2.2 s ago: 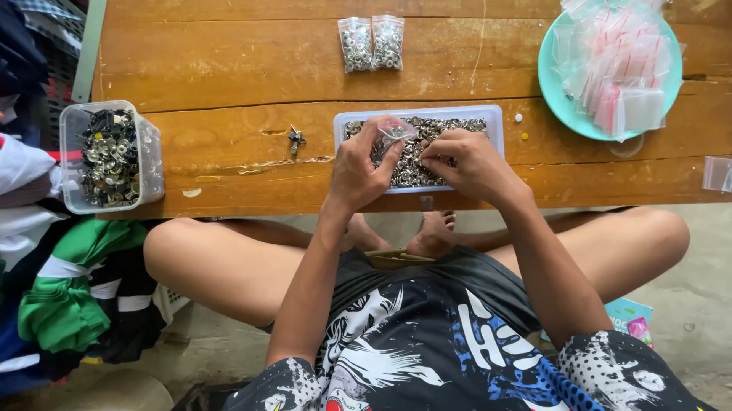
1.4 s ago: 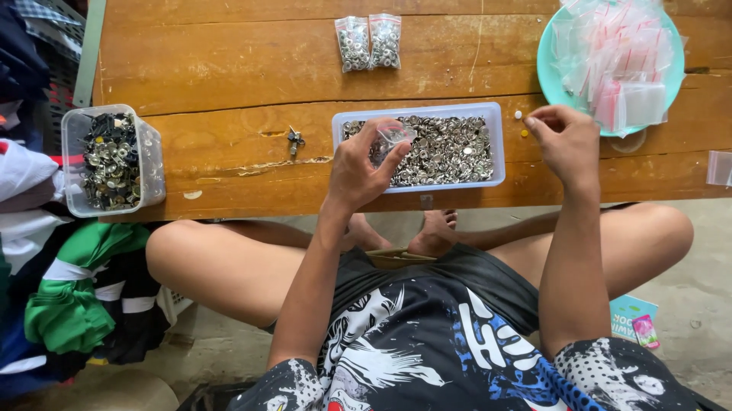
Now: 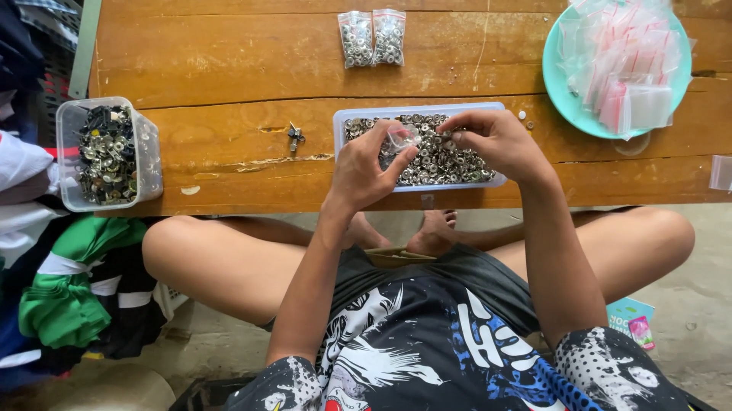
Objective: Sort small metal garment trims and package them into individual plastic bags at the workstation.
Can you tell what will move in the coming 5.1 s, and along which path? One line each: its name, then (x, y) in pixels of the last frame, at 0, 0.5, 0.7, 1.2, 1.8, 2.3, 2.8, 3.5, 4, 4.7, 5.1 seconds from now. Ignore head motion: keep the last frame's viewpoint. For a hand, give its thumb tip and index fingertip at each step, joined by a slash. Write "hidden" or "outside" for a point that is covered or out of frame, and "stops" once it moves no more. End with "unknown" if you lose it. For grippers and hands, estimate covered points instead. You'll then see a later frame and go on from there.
pinch of silver snap fasteners: (451, 137) (452, 127) (451, 128) (429, 126) (426, 133) (423, 135) hidden hidden hidden hidden hidden
left hand: (417, 150)/(407, 135) (421, 151)/(410, 144) (424, 154)/(412, 144) (428, 156)/(415, 147) (424, 157)/(413, 146) (425, 158)/(415, 145) (409, 140)/(404, 128) (411, 141)/(405, 140) (413, 146)/(407, 141) (414, 146)/(410, 134) (406, 138)/(404, 136)
right hand: (452, 135)/(438, 122) (455, 131)/(442, 113) (455, 130)/(440, 112) (444, 134)/(419, 110) (439, 134)/(417, 121) (426, 133)/(414, 122) (461, 139)/(449, 134) (437, 152)/(431, 139) (444, 138)/(434, 130) stops

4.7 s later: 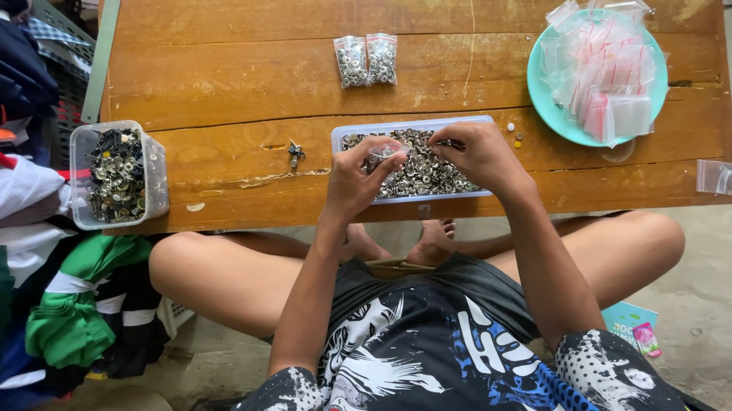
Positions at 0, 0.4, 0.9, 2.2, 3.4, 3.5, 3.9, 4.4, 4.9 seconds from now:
small clear zip bag: (385, 153) (382, 154) (394, 150) (398, 163) (380, 152) stops
pinch of silver snap fasteners: (441, 145) (438, 150) (441, 147) (419, 141) hidden hidden hidden hidden hidden
left hand: (406, 157)/(402, 146) (398, 150)/(396, 148) (413, 162)/(401, 136) (416, 168)/(407, 165) (403, 155)/(398, 143) stops
right hand: (434, 150)/(427, 141) (432, 151)/(425, 142) (432, 150)/(427, 139) (436, 137)/(399, 142) (422, 149)/(418, 141) (415, 166)/(406, 146) (440, 156)/(432, 147) (450, 139)/(440, 135) (445, 141)/(436, 129)

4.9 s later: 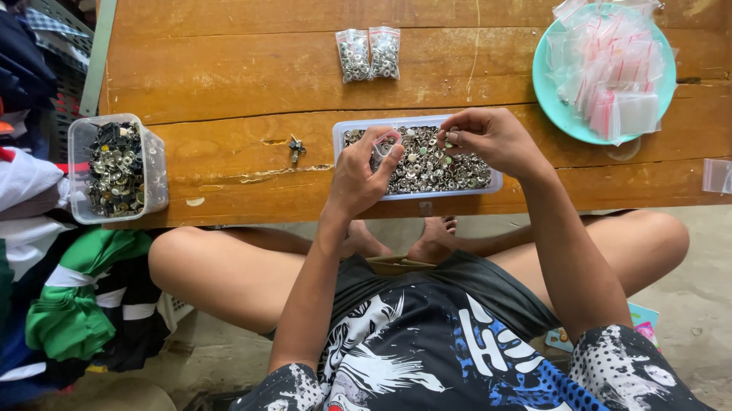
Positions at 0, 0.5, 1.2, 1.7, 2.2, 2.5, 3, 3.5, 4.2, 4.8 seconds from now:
small clear zip bag: (384, 146) (386, 145) (386, 149) (387, 152) (395, 157) (393, 158) (393, 155) (393, 157) (388, 154) (388, 148)
pinch of silver snap fasteners: (446, 139) (445, 140) (442, 139) (437, 143) (415, 135) (406, 142) hidden hidden hidden hidden
left hand: (401, 149)/(401, 139) (405, 150)/(402, 140) (406, 149)/(405, 139) (402, 150)/(406, 142) (416, 161)/(408, 149) (417, 159)/(407, 150) (420, 158)/(404, 150) (417, 160)/(403, 155) (410, 153)/(403, 155) (406, 148)/(407, 142)
right hand: (448, 136)/(440, 125) (446, 137)/(439, 128) (441, 143)/(435, 132) (435, 141)/(425, 133) (410, 143)/(394, 138) (408, 145)/(397, 145) (406, 146)/(402, 144) (405, 147)/(395, 143) (395, 140)/(388, 141) (408, 165)/(408, 148)

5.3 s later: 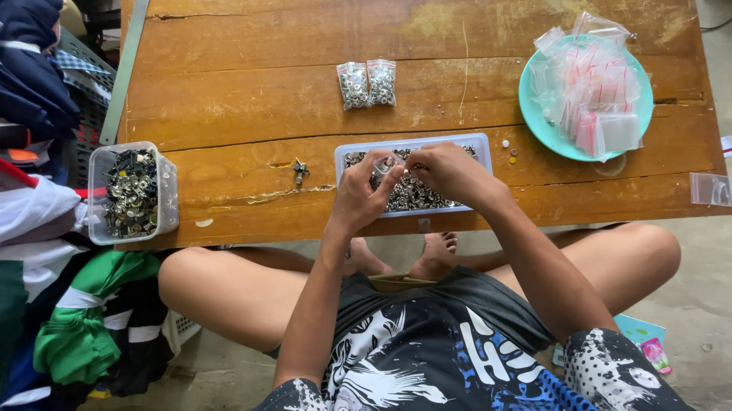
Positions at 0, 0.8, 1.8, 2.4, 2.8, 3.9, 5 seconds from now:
small clear zip bag: (385, 167) (384, 166) (383, 169) (386, 172) (386, 171) (396, 178) (396, 177)
pinch of silver snap fasteners: (414, 170) (431, 161) (431, 170) (427, 171) (427, 168) (413, 158) hidden
left hand: (403, 170)/(401, 165) (400, 169)/(399, 158) (401, 170)/(399, 167) (407, 173)/(402, 166) (404, 170)/(399, 164) (416, 184)/(407, 171) (401, 184)/(404, 172)
right hand: (416, 173)/(408, 170) (431, 158)/(429, 150) (429, 165)/(425, 160) (429, 167)/(422, 158) (428, 167)/(423, 158) (425, 160)/(403, 154) (435, 157)/(426, 152)

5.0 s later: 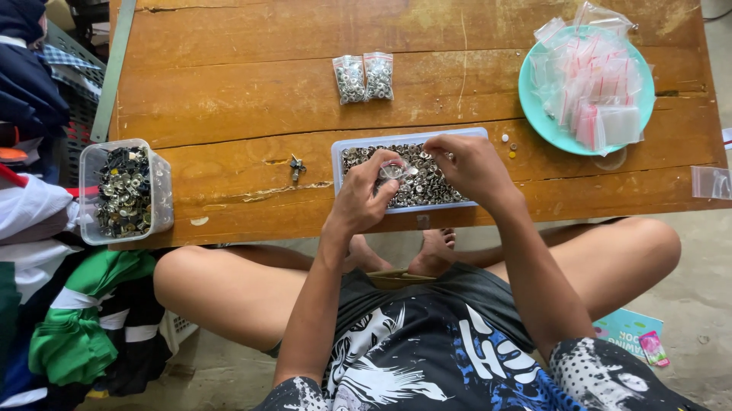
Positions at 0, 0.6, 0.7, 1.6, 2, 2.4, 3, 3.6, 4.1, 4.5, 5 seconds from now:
left hand: (400, 180)/(403, 168) (406, 178)/(403, 172) (405, 176)/(404, 176) (406, 169)/(404, 165) (405, 165)/(408, 171) (405, 165)/(412, 166) (403, 172)/(413, 168) (408, 169)/(410, 178) (399, 158)/(404, 178) (402, 163)/(419, 161) (397, 163)/(413, 165)
right hand: (434, 152)/(425, 147) (408, 176)/(404, 156) (411, 173)/(409, 155) (414, 172)/(410, 149) (415, 165)/(412, 151) (419, 158)/(421, 174) (415, 177)/(414, 168) (415, 165)/(416, 178) (416, 169)/(415, 166) (416, 171)/(415, 169) (421, 165)/(418, 163)

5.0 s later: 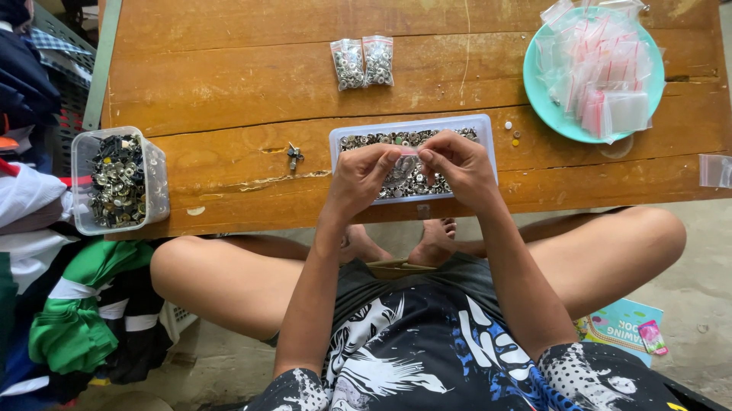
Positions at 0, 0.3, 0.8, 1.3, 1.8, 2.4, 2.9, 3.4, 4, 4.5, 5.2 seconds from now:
small clear zip bag: (403, 166) (396, 167) (401, 66) (403, 62) (402, 61) (411, 62) stops
small clear zip bag: hidden hidden hidden hidden hidden hidden (627, 124) (631, 113) (438, 148) (421, 153) (413, 160)
left hand: (397, 152)/(413, 154) (386, 148)/(401, 153) (373, 147)/(378, 133) (381, 151)/(377, 124) (382, 151)/(378, 122) (387, 153)/(391, 129) (385, 156)/(391, 141) (388, 157)/(393, 138) (406, 162)/(401, 142) (406, 165)/(406, 162) (407, 161)/(410, 153)
right hand: (422, 154)/(418, 152) (413, 154)/(412, 151) (414, 49)/(417, 51) (409, 39)/(413, 40) (409, 37)/(409, 33) (438, 137)/(434, 134) (604, 131)/(619, 118) (624, 122)/(618, 121) (433, 154)/(442, 150) (414, 155)/(437, 122) (412, 162)/(411, 147)

